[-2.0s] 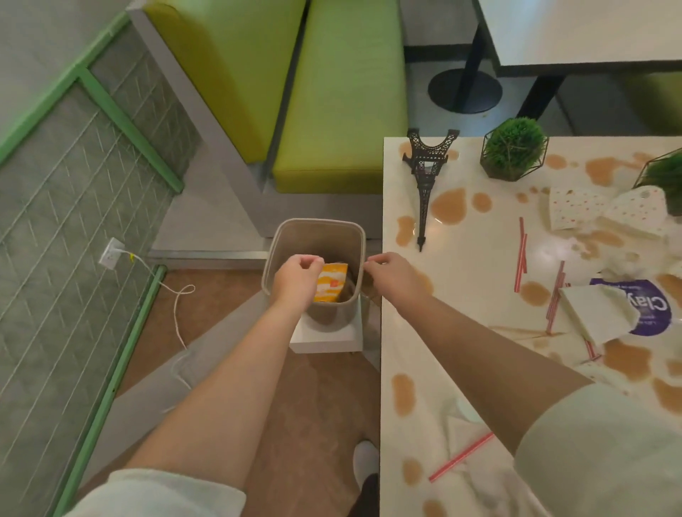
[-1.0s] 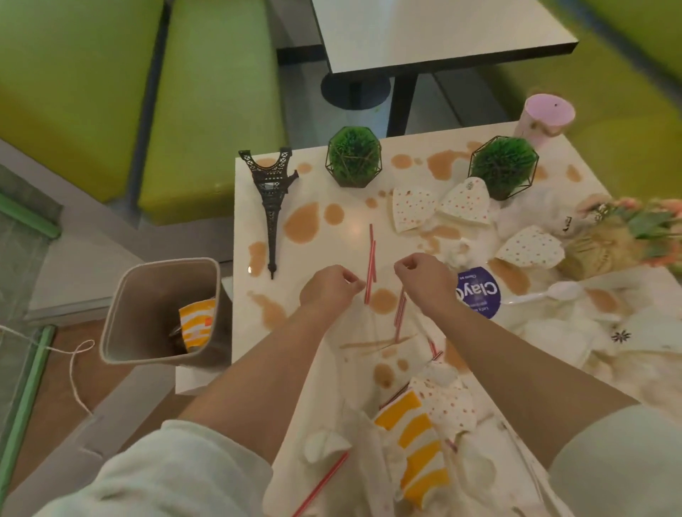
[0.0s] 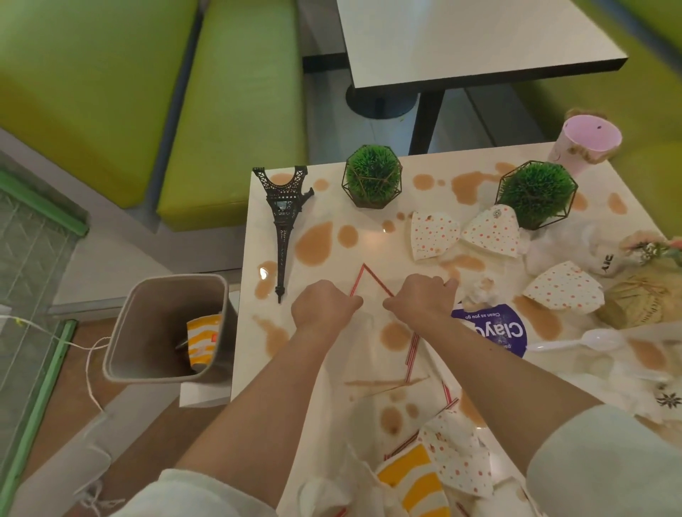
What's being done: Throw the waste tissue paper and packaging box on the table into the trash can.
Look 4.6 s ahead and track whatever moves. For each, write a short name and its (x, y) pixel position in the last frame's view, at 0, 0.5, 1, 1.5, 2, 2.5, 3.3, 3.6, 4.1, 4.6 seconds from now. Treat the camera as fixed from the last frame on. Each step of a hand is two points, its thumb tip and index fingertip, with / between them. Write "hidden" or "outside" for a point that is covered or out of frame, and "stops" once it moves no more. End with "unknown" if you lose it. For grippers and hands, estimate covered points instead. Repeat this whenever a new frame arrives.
red straw: (356, 282) (245, 284) hidden hidden hidden hidden hidden hidden hidden hidden
red straw: (380, 282) (299, 266) (208, 297) (173, 352) (173, 352) (173, 352) (173, 352) (173, 352) hidden hidden
red straw: (411, 352) (411, 352) (411, 352) (411, 352) (411, 352) (420, 335) (381, 299) (262, 294) (160, 365) hidden
flattened white paper cup: (462, 344) (462, 344) (462, 344) (462, 344) (462, 344) (444, 344) (420, 308) (338, 306) (222, 310) (197, 330)
left hand: (355, 301)/(340, 314) (249, 289)/(245, 276) (130, 337)/(141, 334) (187, 329)/(196, 327) (347, 340)/(346, 337) (418, 365)/(403, 362) (378, 326)/(375, 320) (265, 325)/(262, 312) (135, 353)/(138, 347) (149, 349)/(157, 354)
right hand: (393, 297)/(409, 302) (297, 294)/(298, 282) (187, 325)/(186, 320) (247, 333)/(239, 322) (410, 341)/(406, 329) (476, 350)/(481, 342) (451, 324)/(457, 321) (349, 324)/(359, 319) (200, 322)/(211, 314) (207, 339)/(212, 334)

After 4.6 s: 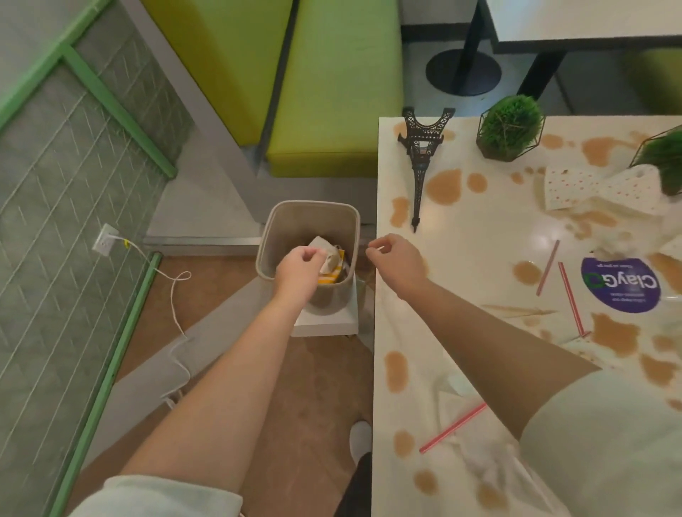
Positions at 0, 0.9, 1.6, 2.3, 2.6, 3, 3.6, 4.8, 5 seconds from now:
red straw: (453, 427) (463, 394) (424, 340) (388, 291) (337, 259) (300, 242) (307, 239) stops
crumpled white tissue: (492, 456) (492, 456) (500, 404) (435, 336) (393, 282) (338, 229) hidden (324, 260) (324, 260)
red straw: (548, 267) (548, 267) (548, 267) (548, 267) (548, 267) (548, 267) (548, 267) (537, 268) (524, 269)
red straw: (571, 300) (571, 300) (571, 300) (571, 300) (571, 300) (571, 300) (571, 300) (571, 278) (594, 281)
left hand: (321, 248)/(323, 255) (492, 431)/(461, 419) (449, 418)/(447, 413) (418, 316)/(420, 313) (346, 266)/(343, 267) (298, 234)/(297, 234) (344, 234)/(345, 234) (557, 269)/(549, 271) (554, 259)/(538, 261)
right hand: (372, 245)/(371, 244) (516, 396)/(528, 383) (565, 390)/(546, 390) (444, 354)/(427, 317) (404, 263)/(389, 263) (352, 218)/(343, 214) (384, 235)/(378, 231) (581, 293)/(601, 301) (588, 278)/(607, 295)

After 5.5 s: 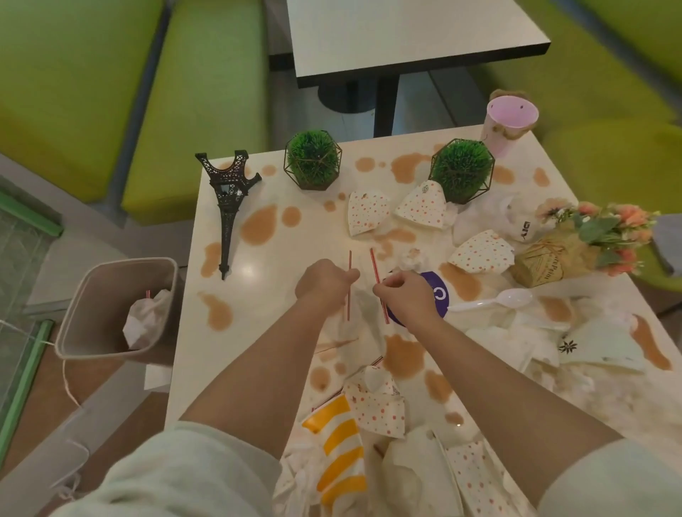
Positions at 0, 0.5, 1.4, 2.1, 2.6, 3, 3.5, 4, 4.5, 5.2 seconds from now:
red straw: (350, 285) (239, 287) (144, 326) (144, 326) (144, 326) (144, 326) (144, 326) (144, 326) hidden hidden
red straw: (379, 285) (260, 282) (112, 316) hidden hidden hidden hidden hidden hidden hidden
flattened polka-dot paper cup: (368, 211) (368, 211) (368, 211) (368, 211) (368, 211) (372, 207) (368, 203) (295, 214) (136, 286) (146, 320)
small tissue scrap: (408, 260) (408, 260) (408, 260) (408, 260) (404, 264) (389, 256) (368, 245) (345, 234) (175, 273) hidden
left hand: (351, 273)/(341, 287) (214, 275)/(216, 270) (82, 301)/(93, 297) (274, 277)/(276, 281) (348, 246)/(342, 243) (381, 227)/(368, 191) (373, 223)/(378, 196) (296, 214)/(283, 191) (107, 287)/(84, 274) (97, 315)/(104, 320)
right hand: (377, 286)/(381, 286) (258, 286)/(261, 279) (134, 304)/(138, 291) (324, 268)/(326, 274) (406, 267)/(403, 248) (418, 252)/(409, 249) (422, 247)/(413, 246) (342, 233)/(343, 224) (159, 277)/(170, 265) (156, 312)/(158, 307)

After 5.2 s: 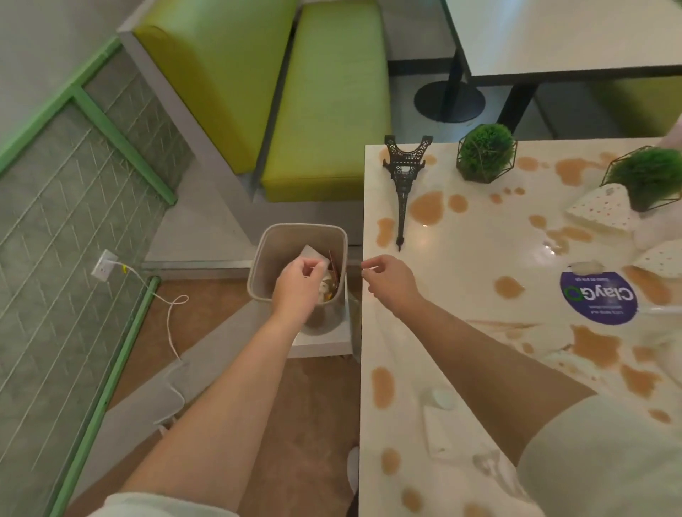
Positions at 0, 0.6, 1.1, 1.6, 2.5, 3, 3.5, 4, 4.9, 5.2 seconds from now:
flattened white paper cup: (450, 429) (450, 429) (465, 415) (407, 331) (293, 248) hidden hidden hidden hidden hidden
crumpled white tissue: (499, 471) (499, 471) (497, 435) (470, 312) (352, 240) (314, 268) (310, 274) stops
flattened polka-dot paper cup: (663, 259) (663, 259) (663, 259) (663, 259) (663, 259) (663, 259) (663, 259) (663, 259) (646, 267) (651, 238)
left hand: (321, 261)/(322, 267) (467, 399)/(444, 375) (446, 398)/(439, 397) (386, 326)/(370, 309) (292, 249)/(269, 242) (291, 255)/(288, 247) (416, 231)/(415, 237) (563, 224)/(549, 231) (627, 222)/(603, 205) (629, 212)/(603, 199)
right hand: (368, 267)/(364, 265) (490, 362)/(478, 363) (525, 420)/(517, 387) (509, 311)/(498, 313) (357, 241)/(364, 228) (313, 268)/(333, 243) (465, 231)/(459, 237) (624, 224)/(611, 229) (667, 276)/(656, 250) outside/(672, 228)

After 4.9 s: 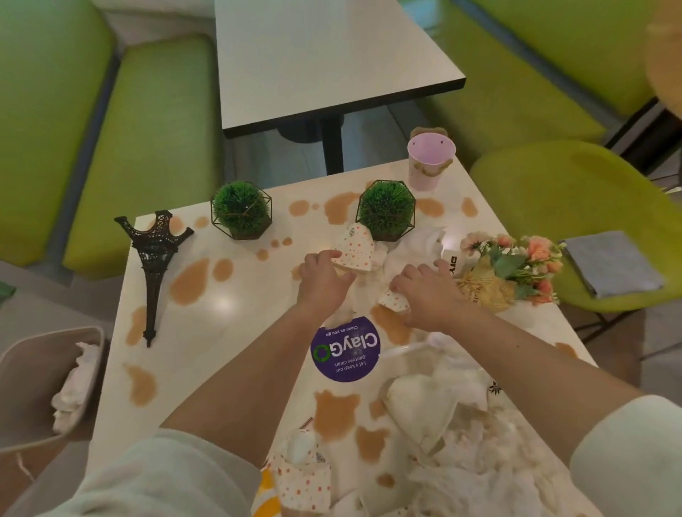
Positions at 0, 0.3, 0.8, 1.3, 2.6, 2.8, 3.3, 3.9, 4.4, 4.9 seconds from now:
flattened polka-dot paper cup: (356, 248) (355, 246) (355, 246) (312, 253) hidden hidden (41, 398) stops
flattened polka-dot paper cup: (395, 301) (392, 271) (410, 240) (372, 255) (45, 372) (51, 382) (64, 407) stops
small tissue wad: (377, 257) (377, 257) (377, 257) (377, 257) (377, 257) (377, 257) (377, 257) (377, 257) (376, 249) (347, 242)
crumpled white tissue: (416, 249) (416, 249) (416, 249) (416, 249) (416, 249) (416, 249) (416, 249) (416, 249) (410, 257) (388, 253)
left hand: (352, 269)/(337, 251) (355, 257)/(340, 244) (379, 265)/(333, 229) (336, 275)/(288, 238) outside outside/(0, 387) (159, 312)/(171, 310) (333, 273)/(337, 271) (372, 275)/(379, 243) (354, 247)/(346, 246)
right hand: (397, 313)/(393, 285) (406, 273)/(398, 263) (423, 235)/(420, 225) (383, 254)/(388, 244) (28, 393)/(56, 363) (41, 392)/(55, 380) (199, 319)/(191, 311) (381, 275)/(378, 268) (403, 268)/(411, 236) (401, 243)/(397, 240)

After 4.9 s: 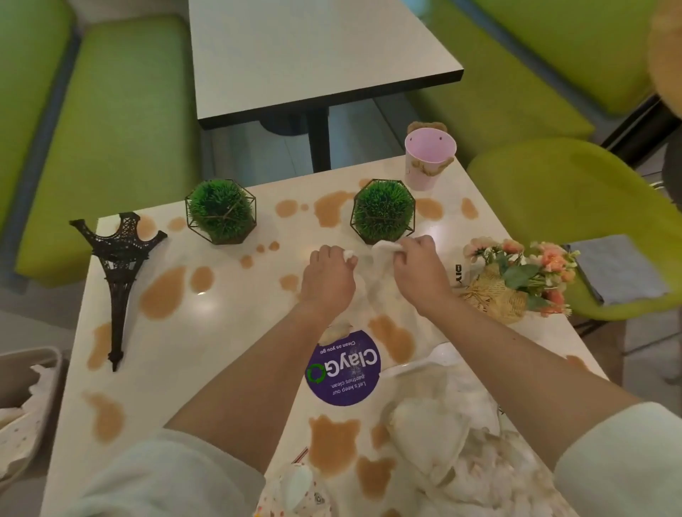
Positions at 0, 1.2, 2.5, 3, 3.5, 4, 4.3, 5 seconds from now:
small tissue wad: (350, 257) outside hidden hidden hidden hidden hidden hidden
crumpled white tissue: (385, 259) (43, 384) (25, 397) stops
yellow striped paper cup: outside outside outside outside (230, 499) (179, 461) (98, 430) outside
flattened polka-dot paper cup: (295, 494) (295, 494) (295, 494) (295, 494) (295, 497) (271, 466) (181, 425) (26, 404)
left hand: (349, 254)/(340, 253) outside (114, 472)/(126, 462) outside outside/(177, 506) outside/(109, 467) (67, 489)/(6, 448) outside
right hand: (402, 249)/(396, 246) outside (189, 471)/(176, 462) outside outside/(306, 491) (283, 491)/(286, 474) (171, 453)/(178, 439) outside/(4, 395)

